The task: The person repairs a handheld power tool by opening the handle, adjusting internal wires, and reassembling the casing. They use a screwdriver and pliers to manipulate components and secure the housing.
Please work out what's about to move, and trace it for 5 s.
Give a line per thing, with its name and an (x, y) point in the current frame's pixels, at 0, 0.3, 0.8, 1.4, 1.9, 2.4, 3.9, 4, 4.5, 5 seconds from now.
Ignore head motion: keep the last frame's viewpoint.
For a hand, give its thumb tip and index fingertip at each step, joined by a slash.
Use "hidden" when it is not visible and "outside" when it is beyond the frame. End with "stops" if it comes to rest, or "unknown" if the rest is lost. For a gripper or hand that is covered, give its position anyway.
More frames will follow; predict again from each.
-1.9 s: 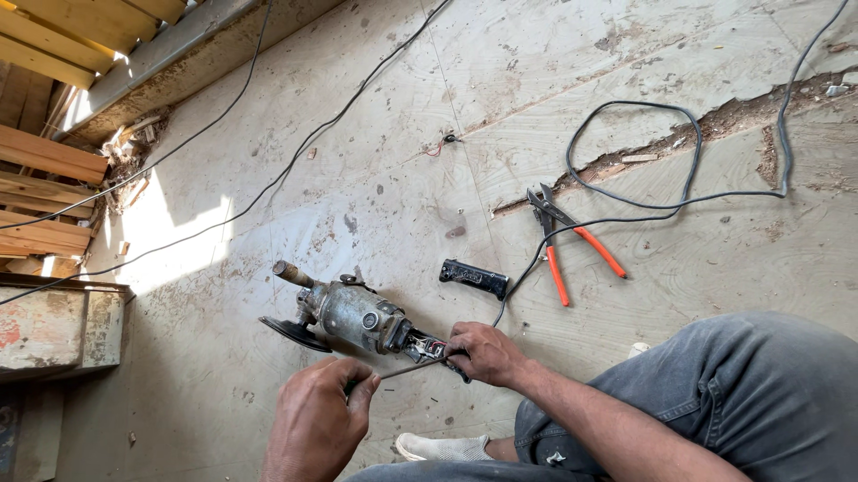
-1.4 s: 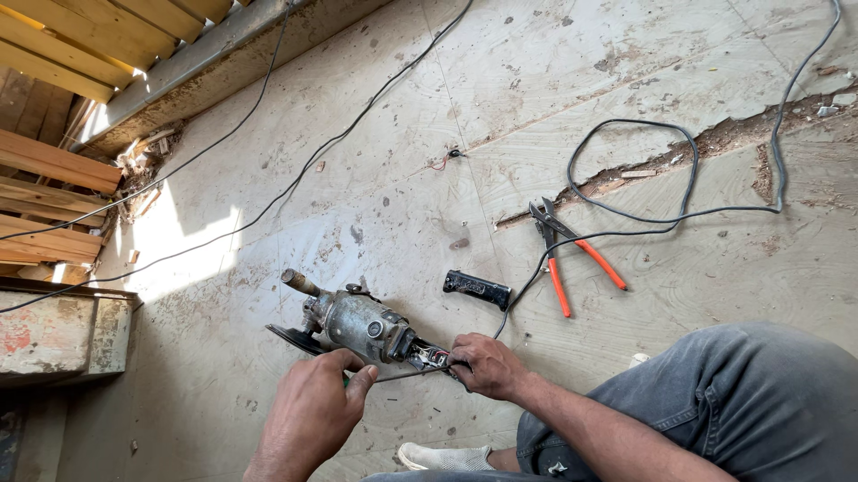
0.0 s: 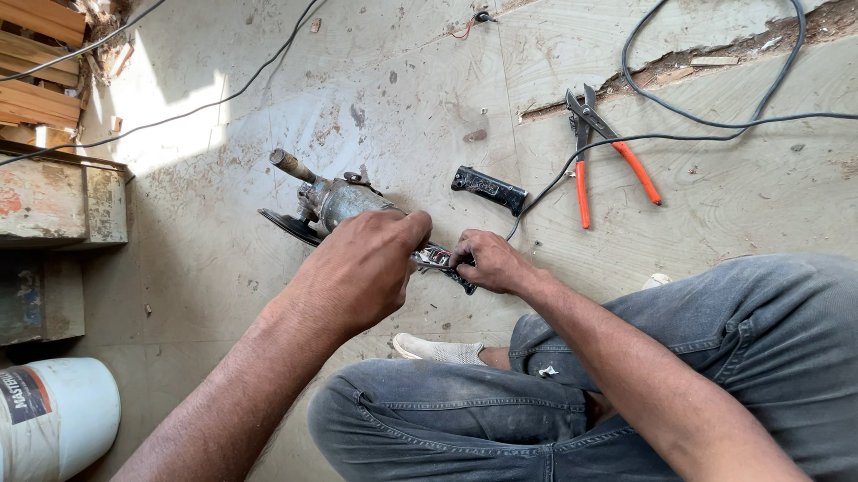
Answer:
left hand: (387, 251)/(398, 250) (385, 250)/(386, 251) (396, 248)/(405, 230) (412, 251)/(397, 226) (397, 254)/(408, 243) (413, 256)/(424, 225) (389, 258)/(400, 253) (398, 259)/(392, 249) (419, 260)/(396, 248) (409, 263)/(388, 248)

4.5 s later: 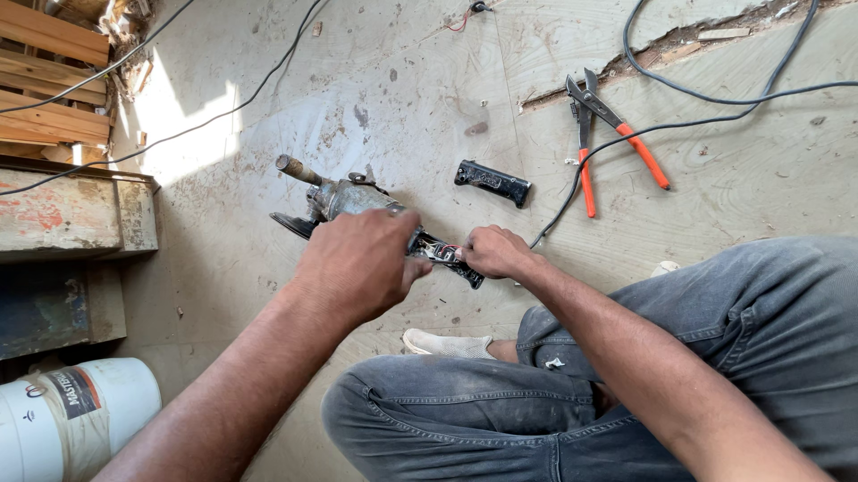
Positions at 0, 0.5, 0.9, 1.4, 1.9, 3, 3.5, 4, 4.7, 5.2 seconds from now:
green-handled screwdriver: (412, 258) (419, 260) (410, 260) (414, 258) (414, 266) (430, 261) (410, 266) (399, 265) (431, 262) (319, 333)
left hand: (419, 257)/(397, 246) (410, 260)/(389, 247) (411, 256)/(395, 252) (417, 257)/(402, 245) (396, 280)/(380, 278) (400, 282)/(375, 297) (378, 277)/(365, 287) (367, 273)/(364, 275) (401, 284)/(387, 302) (302, 362)/(298, 356)
right hand: (458, 255)/(471, 261) (455, 256)/(472, 267) (452, 252)/(466, 259) (451, 252)/(466, 262) (451, 253)/(464, 265) (452, 259)/(463, 268) (448, 258)/(458, 261) (453, 258)/(458, 262) (453, 255)/(455, 253) (471, 264)/(466, 252)

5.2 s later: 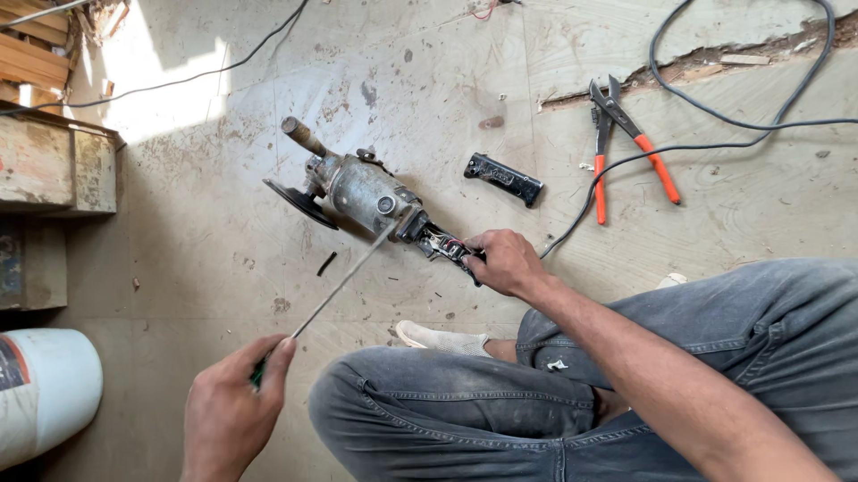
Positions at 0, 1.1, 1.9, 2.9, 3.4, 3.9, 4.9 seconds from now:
green-handled screwdriver: (311, 319) (357, 338) (351, 334) stops
dark grey power cord: (657, 151) (635, 171) (658, 171) (666, 183) (661, 179) stops
left hand: (287, 349)/(282, 343) (393, 404)/(388, 399) (395, 400)/(378, 398) (394, 400)/(382, 392) (302, 355)/(301, 350) (451, 248)/(451, 247) (460, 236)/(453, 239)
right hand: (468, 261)/(463, 249) (499, 260)/(499, 245) (499, 266)/(501, 252) (493, 259)/(494, 260) (479, 246)/(480, 260) (466, 246)/(475, 262) (481, 259)/(468, 253)

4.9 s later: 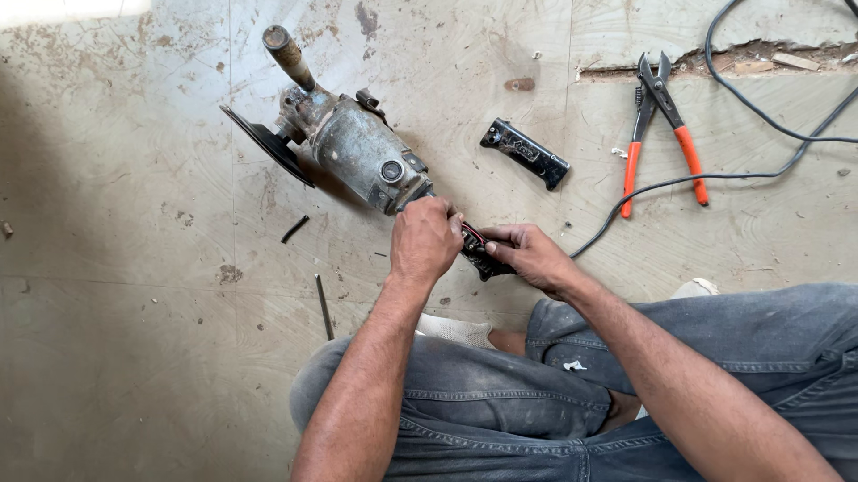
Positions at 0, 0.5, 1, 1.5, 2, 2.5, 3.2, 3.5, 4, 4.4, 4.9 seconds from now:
short black wire sleeve: (295, 229) (295, 229) (305, 221) (310, 224) (470, 304) (503, 325) (525, 313) (529, 319) (523, 326) (521, 324) (518, 320)
dark grey power cord: (697, 175) (698, 180) (701, 198) (699, 192) (712, 202) (714, 204) (709, 203) stops
left hand: (462, 216)/(453, 218) (482, 247)/(457, 224) (324, 233)/(309, 218) (317, 230)/(303, 224) (470, 304)/(465, 284) (499, 310)/(500, 308) (520, 289)/(519, 289) (522, 292)/(526, 291) (517, 293)/(524, 298) (521, 298)/(528, 310) (511, 278)/(515, 283)
right hand: (482, 244)/(465, 235) (491, 255)/(476, 250) (500, 263)/(499, 278) (504, 273)/(510, 267) (490, 291)/(483, 284) (504, 293)/(496, 297) (524, 273)/(516, 280) (536, 273)/(523, 282) (543, 280)/(532, 284) (538, 291)/(538, 275) (529, 273)/(533, 267)

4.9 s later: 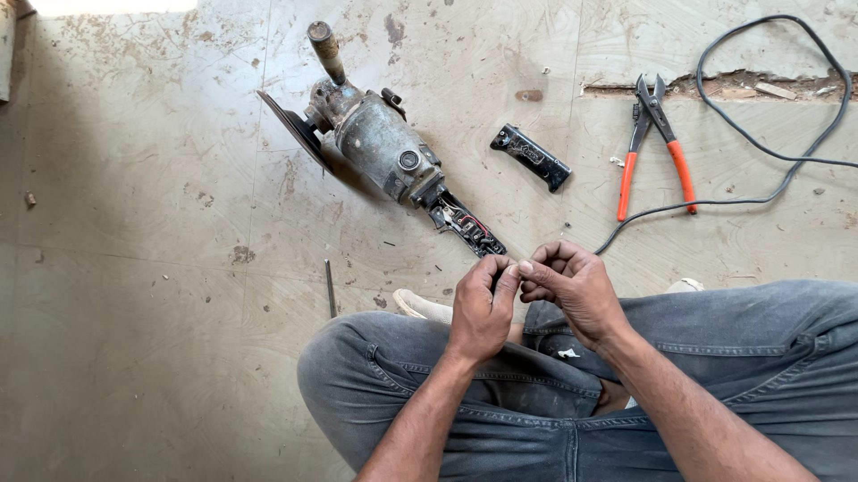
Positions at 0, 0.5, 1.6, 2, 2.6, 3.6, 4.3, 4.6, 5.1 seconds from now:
short black wire sleeve: (517, 304) (515, 299) (490, 269) (484, 261) (481, 272) (484, 272) (486, 270) (481, 267) (493, 265)
dark grey power cord: (692, 202) (693, 202) (684, 210) (681, 212) (682, 212) (676, 209) (675, 211) (675, 211) (690, 210)
left hand: (513, 267)/(516, 273) (513, 277)/(520, 284) (493, 270)/(489, 268) (482, 263)/(479, 262) (476, 259)/(476, 260) (483, 277)/(475, 259) (484, 266)/(473, 264) (481, 270)/(474, 270) (505, 271)/(488, 240)
right hand: (529, 264)/(533, 261) (527, 279)/(521, 272) (495, 284)/(499, 285) (490, 277)/(510, 255) (488, 283)/(493, 268) (490, 291)/(499, 273) (490, 279)/(507, 256) (491, 280)/(505, 259) (521, 277)/(534, 254)

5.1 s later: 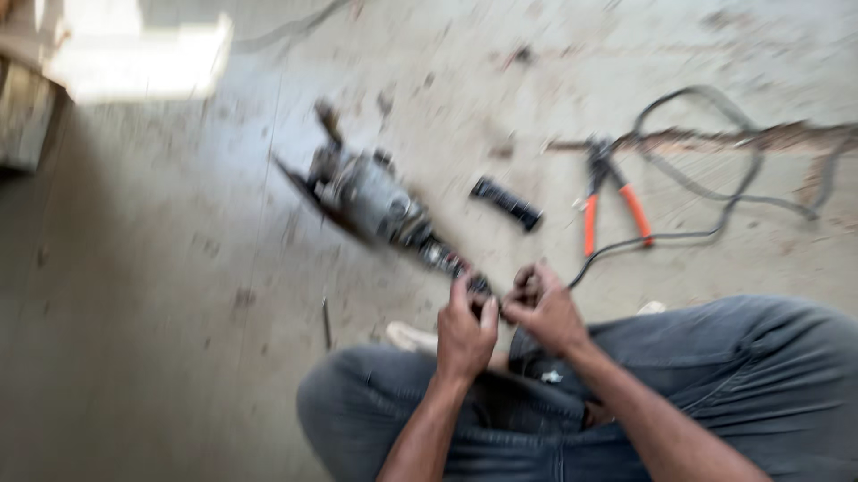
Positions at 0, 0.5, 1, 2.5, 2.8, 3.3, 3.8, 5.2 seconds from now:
short black wire sleeve: (479, 299) (492, 292) (496, 296) (474, 306) (476, 306) hidden hidden (496, 288)
left hand: (489, 301)/(472, 273) (495, 302)/(471, 272) (496, 306)/(476, 282) (464, 306)/(441, 305) (465, 305)/(443, 305) (480, 298)/(467, 295) (503, 304)/(497, 292) (485, 281)/(482, 266)
right hand: (505, 308)/(516, 287) (503, 310)/(514, 298) (506, 312)/(517, 295) (485, 307)/(481, 315) (480, 302)/(482, 316) (490, 302)/(488, 312) (513, 293)/(504, 283) (511, 294)/(503, 290)

